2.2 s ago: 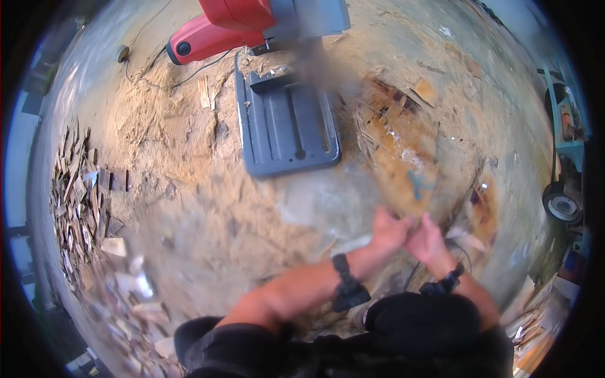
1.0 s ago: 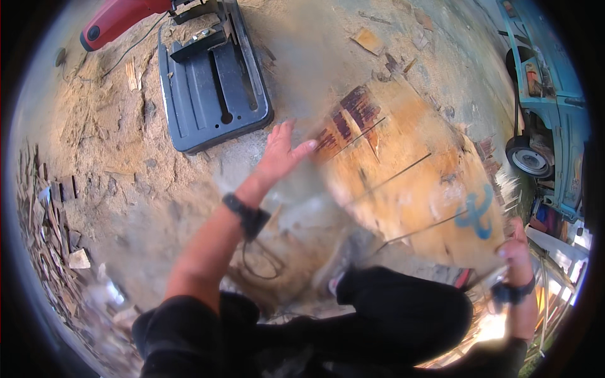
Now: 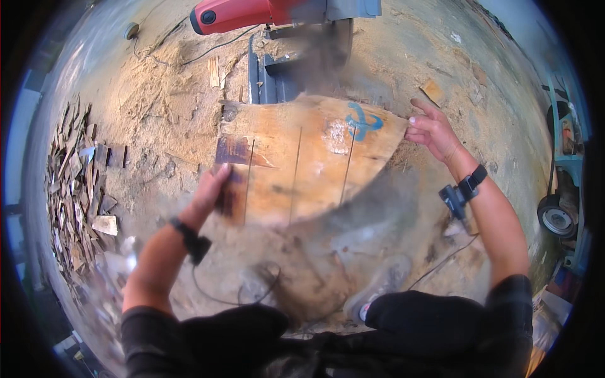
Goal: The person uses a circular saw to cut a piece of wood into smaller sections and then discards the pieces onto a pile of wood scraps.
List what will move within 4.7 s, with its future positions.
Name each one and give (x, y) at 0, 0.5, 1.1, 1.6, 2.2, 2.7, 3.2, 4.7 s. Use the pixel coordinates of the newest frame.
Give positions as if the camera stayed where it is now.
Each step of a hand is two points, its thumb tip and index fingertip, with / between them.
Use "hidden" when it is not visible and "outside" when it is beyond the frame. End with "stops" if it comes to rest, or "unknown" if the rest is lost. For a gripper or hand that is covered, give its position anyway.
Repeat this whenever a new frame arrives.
red and grey chop saw: (284, 13) (284, 13) (284, 13) (276, 14) (291, 26) (289, 31) (288, 41) (285, 44)
curved plywood board with purple stain and blue mark: (301, 159) (295, 153) (296, 157) (296, 158) (292, 158) (296, 158) (291, 159) (287, 157)
left hand: (229, 164)/(238, 173) (237, 163)/(250, 172) (240, 164)/(246, 170) (243, 166)/(248, 172) (250, 168)/(254, 167) (253, 168)/(256, 167) (251, 167)/(254, 167) (243, 163)/(245, 165)
right hand: (415, 120)/(411, 106) (500, 131)/(485, 96) unknown

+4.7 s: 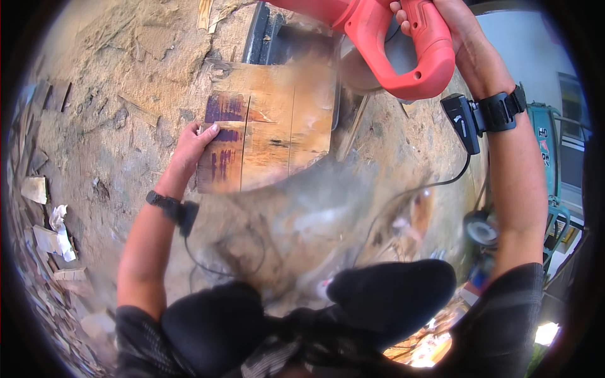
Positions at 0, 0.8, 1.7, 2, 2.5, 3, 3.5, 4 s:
red and grey chop saw: (369, 28) (381, 14) (364, 35) (358, 39) (350, 43) (353, 32) (383, 10) (388, 13)
curved plywood board with purple stain and blue mark: (269, 128) (303, 117) (300, 119) (300, 118) (296, 115) (290, 118) (298, 120) (306, 124)
left hand: (218, 125)/(216, 127) (265, 114)/(254, 117) (265, 115)/(253, 120) (267, 113)/(254, 119) (266, 111)/(255, 120) (263, 116)/(253, 118) (272, 122)/(265, 114) (280, 137)/(268, 124)
right hand: outside outside (404, 15)/(391, 24) (384, 9)/(377, 19) (372, 30)/(367, 34) (379, 18)/(371, 26) outside outside

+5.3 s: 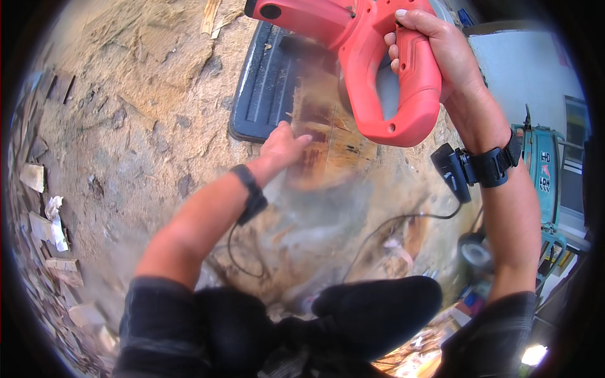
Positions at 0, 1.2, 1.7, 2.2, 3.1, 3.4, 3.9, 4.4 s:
red and grey chop saw: (364, 43) (351, 44) (370, 19) stops
curved plywood board with purple stain and blue mark: (326, 137) (301, 141) (278, 186) hidden hidden hidden hidden hidden
rectangular plywood strip with dark cracks: hidden (345, 158) (345, 158) (345, 158) (371, 146) (371, 169) (117, 215) hidden
left hand: (308, 136)/(289, 132) (293, 132)/(283, 128) (275, 192)/(271, 170) unknown
right hand: (403, 17)/(388, 24) (373, 37)/(366, 42) unknown

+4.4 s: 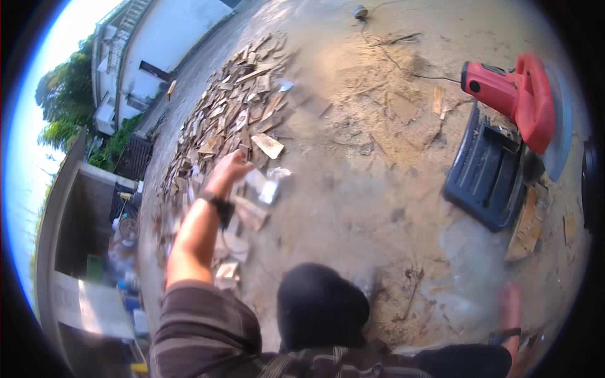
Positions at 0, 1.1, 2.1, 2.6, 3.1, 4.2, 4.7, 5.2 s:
plywood strip with white patch: (526, 227) (496, 263) (458, 291) (174, 81) hidden hidden hidden hidden
small triangular plywood offcut: hidden hidden (482, 268) (482, 268) (475, 269) (457, 239) hidden hidden
left hand: (251, 166)/(240, 157) (470, 277)/(461, 275) (432, 283)/(438, 277) (152, 119)/(151, 116) (372, 213)/(372, 206) (417, 236)/(418, 237) (222, 131)/(223, 128) (366, 144)/(367, 146)
right hand: (509, 282)/(508, 283) (482, 289)/(480, 279) (440, 353)/(440, 347) (456, 331)/(456, 330) (457, 291)/(470, 285) (473, 287)/(479, 277) outside outside

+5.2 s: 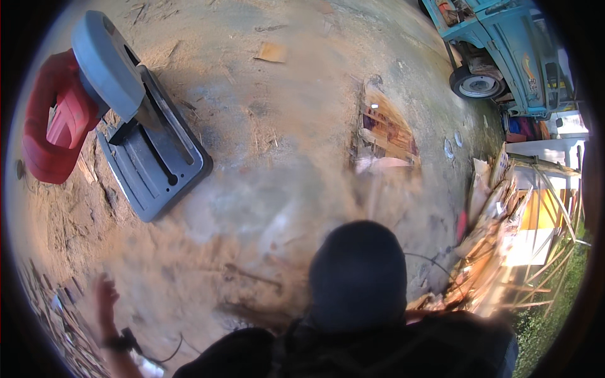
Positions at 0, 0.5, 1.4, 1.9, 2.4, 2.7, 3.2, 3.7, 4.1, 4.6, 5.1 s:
broken plywood board with black lettering: (386, 130) (386, 130) (386, 130) (392, 121) (364, 66) (357, 107) (358, 124) (356, 114) (365, 97) (359, 81) (318, 103)
left hand: (102, 279)/(105, 276) (175, 246)/(177, 242) (207, 247)/(204, 239) (209, 249)/(205, 239) (217, 251)/(212, 239) (221, 253)/(216, 242) (235, 249)/(229, 237) (241, 248)/(236, 235) (242, 245)/(237, 232) (288, 190)/(282, 179) (287, 163)/(284, 157)
right hand: (394, 316)/(391, 313) (396, 177)/(411, 161) (367, 198)/(363, 202) (412, 157)/(408, 158) (366, 76)/(358, 74) (333, 115)/(329, 115) (372, 155)/(369, 157) (373, 140)/(366, 138) (394, 99)/(389, 96) (396, 98)/(389, 91) (374, 151)/(374, 128)

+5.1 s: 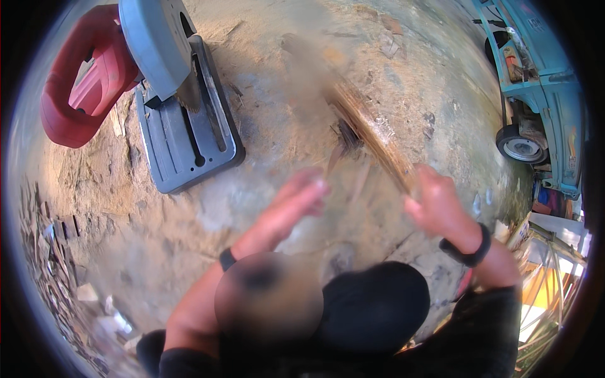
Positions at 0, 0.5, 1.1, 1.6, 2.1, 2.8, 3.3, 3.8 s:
broken plywood board with black lettering: (369, 128) (418, 118) (400, 145) (432, 72) (440, 61) (342, 130) (328, 137) (326, 140)
left hand: (322, 184)/(320, 174) (325, 202)/(323, 197) (331, 214)/(330, 206) (338, 220)/(334, 207) (332, 217)/(327, 203) (309, 191)/(308, 183) (274, 171)/(284, 170) (270, 169)/(280, 167)
right hand: (410, 195)/(417, 171) (454, 160)/(451, 143) (451, 158)/(444, 150) (471, 117)/(450, 105) (479, 107)/(456, 94) (352, 162)/(344, 160) (321, 183)/(312, 186) (387, 149)/(384, 151)

